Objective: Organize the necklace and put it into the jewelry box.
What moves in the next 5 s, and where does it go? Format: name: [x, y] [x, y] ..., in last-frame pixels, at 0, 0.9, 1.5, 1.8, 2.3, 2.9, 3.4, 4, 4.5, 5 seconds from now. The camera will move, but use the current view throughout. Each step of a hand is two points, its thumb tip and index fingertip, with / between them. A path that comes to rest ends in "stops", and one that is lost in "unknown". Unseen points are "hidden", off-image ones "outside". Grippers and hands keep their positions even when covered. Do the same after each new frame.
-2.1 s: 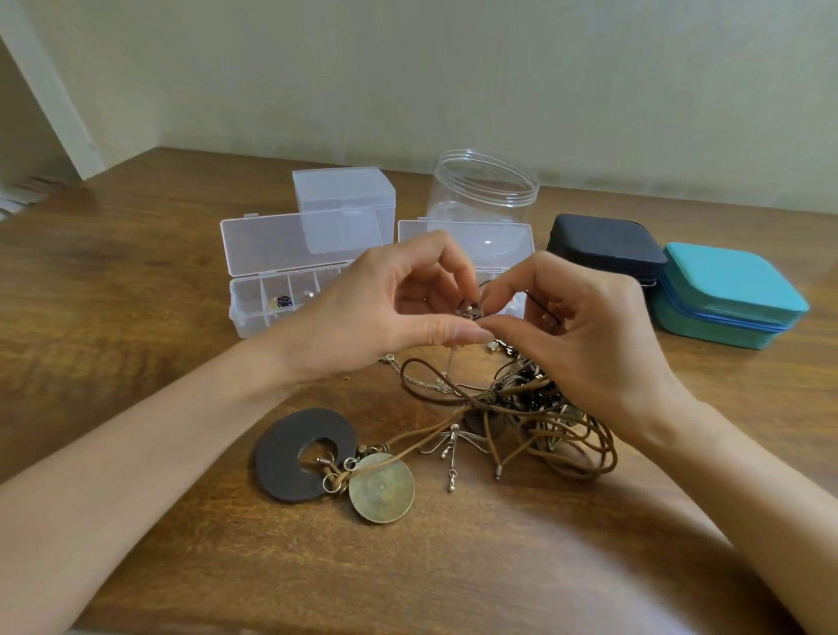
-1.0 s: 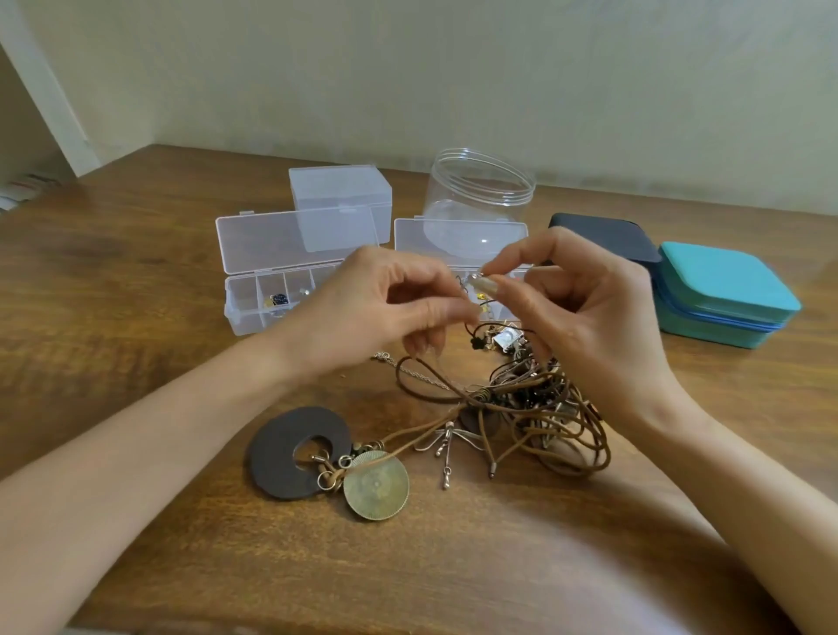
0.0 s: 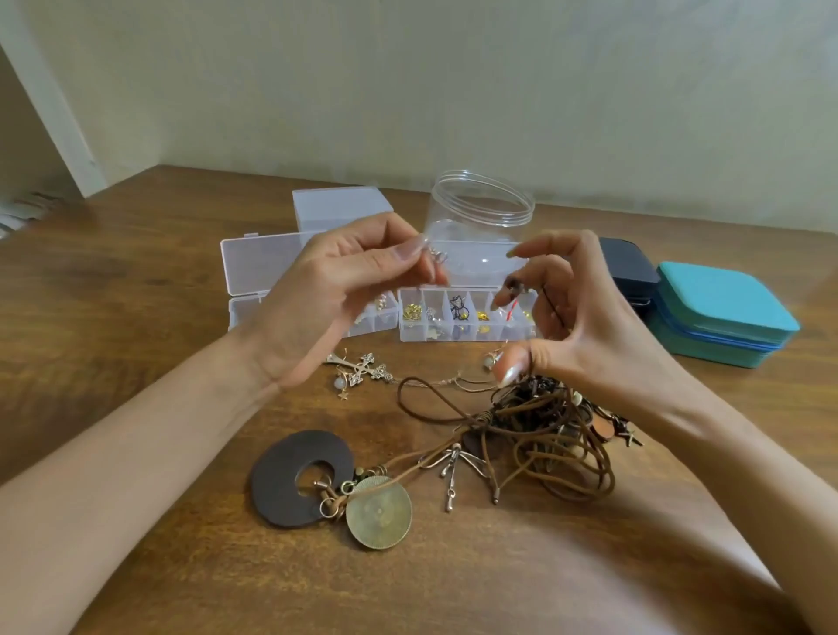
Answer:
silver cross pendant necklace: [363, 368] [357, 363] [358, 358] [357, 357] [366, 365] [364, 367] [376, 367] [360, 345] [254, 257] [209, 277]
thin black cord necklace with beads: [526, 291] [487, 328] [486, 357] [486, 372] [482, 339] [492, 332] [495, 336] [474, 348] [451, 363] [451, 363]
left hand: [422, 253]/[429, 278] [407, 202]/[427, 218] [381, 155]/[417, 151] [436, 123]/[466, 121] [462, 259]/[481, 270] [492, 307]/[500, 323] [393, 383]/[395, 346] [401, 337]/[391, 322] [258, 239]/[267, 223] [218, 259]/[225, 248]
right hand: [487, 371]/[512, 249] [487, 315]/[474, 301] [448, 367]/[453, 366] [445, 351]/[443, 347] [475, 294]/[477, 293] [510, 261]/[508, 267] [560, 258]/[560, 259] [422, 340]/[416, 277] [319, 251]/[311, 251] [319, 128]/[319, 156]

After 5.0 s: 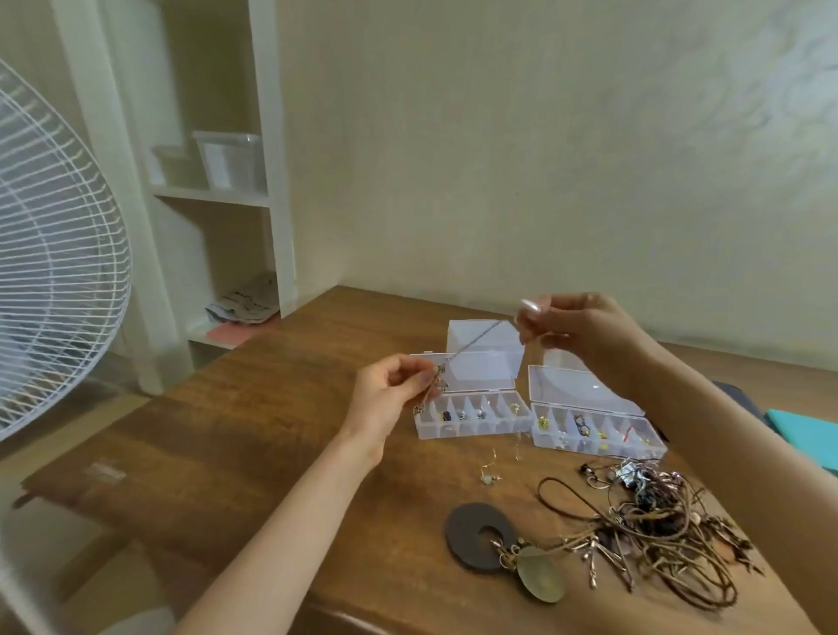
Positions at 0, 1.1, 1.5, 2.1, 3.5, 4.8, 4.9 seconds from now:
silver cross pendant necklace: [433, 386] [733, 463] outside outside [790, 525] [822, 528] [823, 528]
turquoise jewelry box: [808, 439] [808, 439] [824, 467] outside [834, 503] outside outside
left hand: [432, 373]/[436, 367] [672, 461]/[685, 463] outside/[837, 399] outside outside/[798, 402] [786, 446]/[781, 455] [798, 487]/[794, 491]
right hand: [522, 313]/[515, 324] [800, 217]/[775, 241] outside outside [803, 508]/[794, 507] outside outside

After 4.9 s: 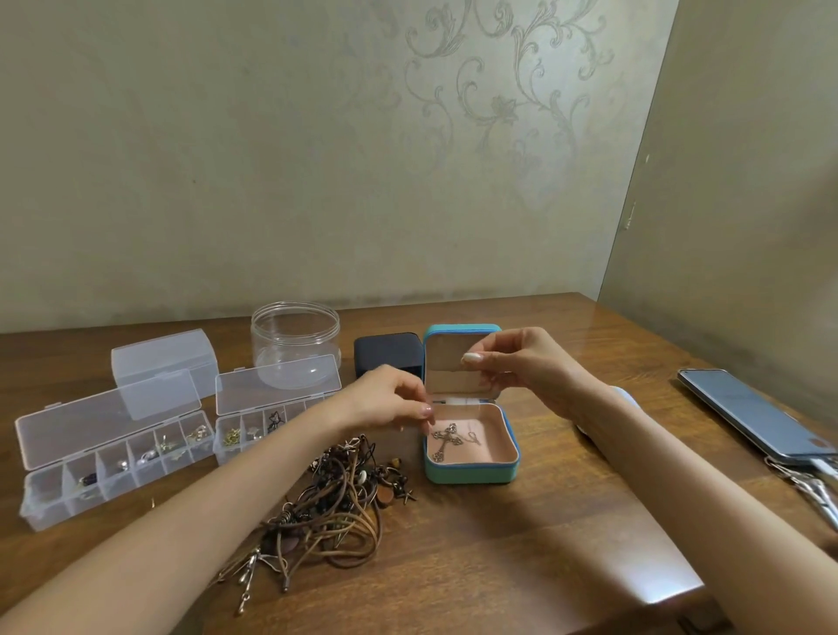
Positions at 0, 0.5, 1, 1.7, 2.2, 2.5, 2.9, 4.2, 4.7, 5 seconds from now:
left hand: [435, 411]/[433, 415] [436, 378]/[435, 338] [464, 380]/[449, 356] [460, 394]/[461, 392] [444, 390]/[454, 381] [454, 373]/[454, 390] [445, 353]/[440, 367] [439, 346]/[426, 358] [429, 344]/[413, 333] [426, 345]/[422, 326]
right hand: [465, 360]/[465, 365] [456, 349]/[451, 344] [462, 347]/[464, 340] [463, 344]/[466, 338] [468, 343]/[470, 338] [465, 352]/[462, 346] [466, 370]/[460, 365] [455, 349]/[456, 351] [456, 336]/[457, 345] [451, 340]/[453, 352]

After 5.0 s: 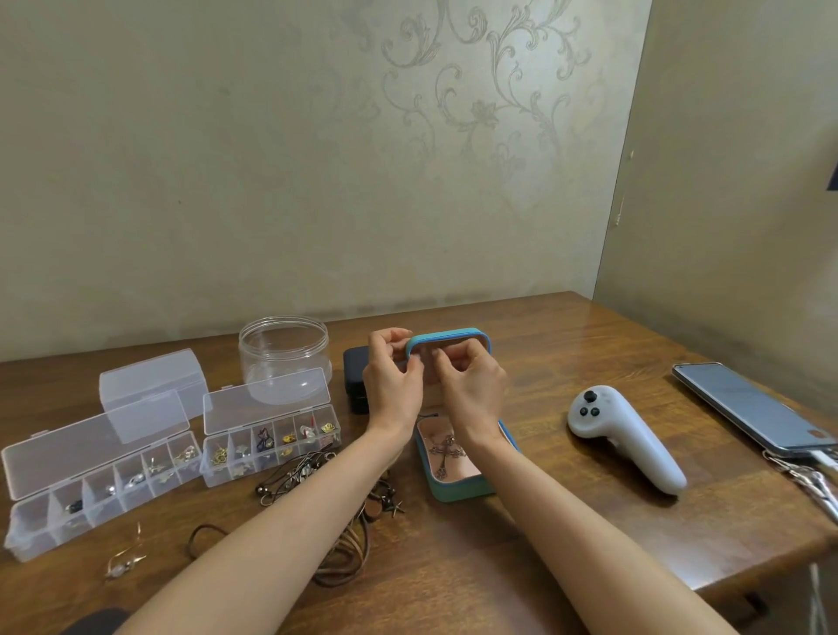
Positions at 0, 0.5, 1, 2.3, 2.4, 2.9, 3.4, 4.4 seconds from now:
silver cross pendant necklace: [446, 450] [445, 448] [445, 450] [427, 430] [427, 430] [427, 430] [427, 430] hidden
turquoise jewelry box: [456, 423] [457, 422] [460, 425] [446, 399] [447, 400] [446, 423] [447, 404] [457, 396]
left hand: [412, 354]/[406, 335] [418, 365]/[414, 338] [426, 392]/[438, 365] [417, 367]/[401, 366] [410, 368]/[398, 367] [210, 391]/[219, 388] [235, 443]/[239, 440] [453, 468]/[452, 425]
right hand: [436, 348]/[440, 359] [437, 375]/[434, 374] [472, 432]/[449, 424] [444, 448]/[441, 395] [441, 449]/[436, 394] [460, 466]/[455, 450] [465, 423]/[455, 413] [472, 388]/[477, 392]

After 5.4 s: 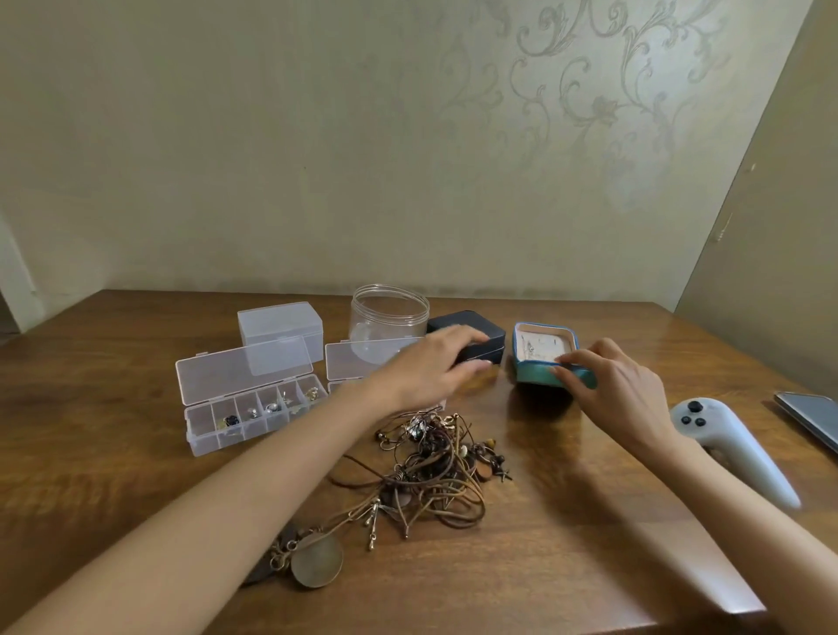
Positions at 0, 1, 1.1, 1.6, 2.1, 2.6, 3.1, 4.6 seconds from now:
gold hook earring with pale bead: [275, 474] [275, 474] [275, 474] [275, 474] [275, 474] [275, 474] [275, 474] [272, 442]
small gold hook earring: hidden hidden hidden hidden hidden [384, 398] [281, 362] [201, 415]
thin black cord necklace with beads: [390, 428] [390, 428] [390, 428] [390, 428] [402, 419] [413, 411] hidden hidden
left hand: [486, 360]/[488, 333] [391, 458]/[390, 446] [395, 444]/[387, 437] [366, 365]/[365, 364] [404, 427]/[408, 408] [400, 404]/[395, 401] [288, 349]/[297, 343] [213, 403]/[210, 404]
right hand: [557, 369]/[561, 363] [438, 420]/[434, 411] [442, 424]/[442, 419] [454, 395]/[457, 382] [448, 433]/[442, 424] [442, 412]/[444, 407] [275, 419]/[281, 368] [274, 433]/[277, 428]

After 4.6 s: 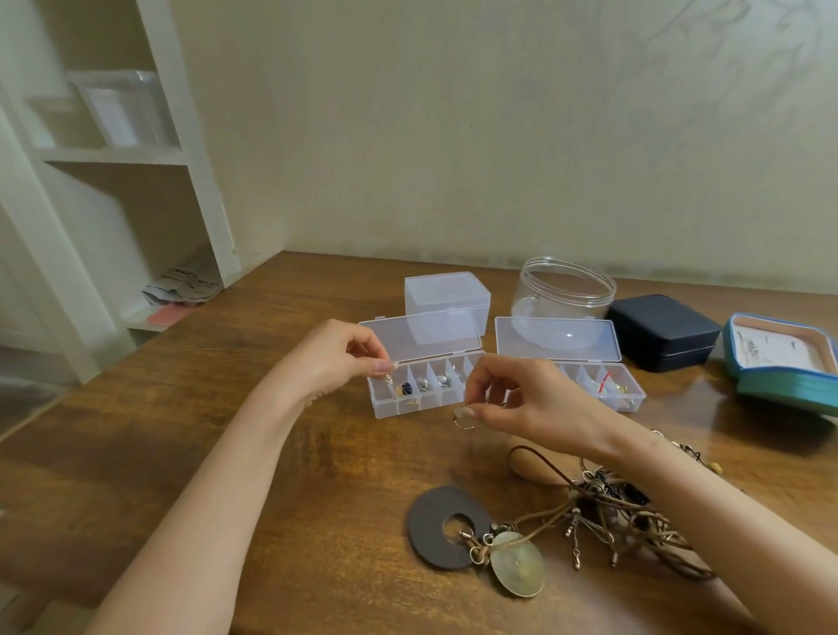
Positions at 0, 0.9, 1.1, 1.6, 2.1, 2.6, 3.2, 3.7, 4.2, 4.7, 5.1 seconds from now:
gold hook earring with pale bead: [463, 420] [451, 409] [410, 382] [382, 374] [380, 378] [384, 388] stops
brown cord necklace with dark ring and brass disc: [487, 545] [487, 545] [487, 545] [487, 545] [487, 545] [487, 545] [487, 545] [487, 545] [480, 521] [466, 509] [471, 516]
left hand: [396, 368]/[392, 368] [391, 373]/[388, 372] [368, 330]/[365, 327] [343, 294]/[334, 299] [343, 295]/[336, 302] [353, 300]/[343, 307] [374, 341]/[369, 367] [442, 357]/[439, 367] [473, 562]/[500, 484] [555, 431]/[562, 424] [573, 544]/[579, 448]
right hand: [461, 410]/[465, 406] [448, 396]/[452, 394] [406, 364]/[405, 364] [376, 342]/[381, 349] [372, 347]/[382, 356] [381, 370]/[379, 369] [390, 382]/[374, 376] [471, 435]/[456, 423] [539, 465]/[534, 450] [644, 411]/[639, 407] [655, 445]/[639, 413]

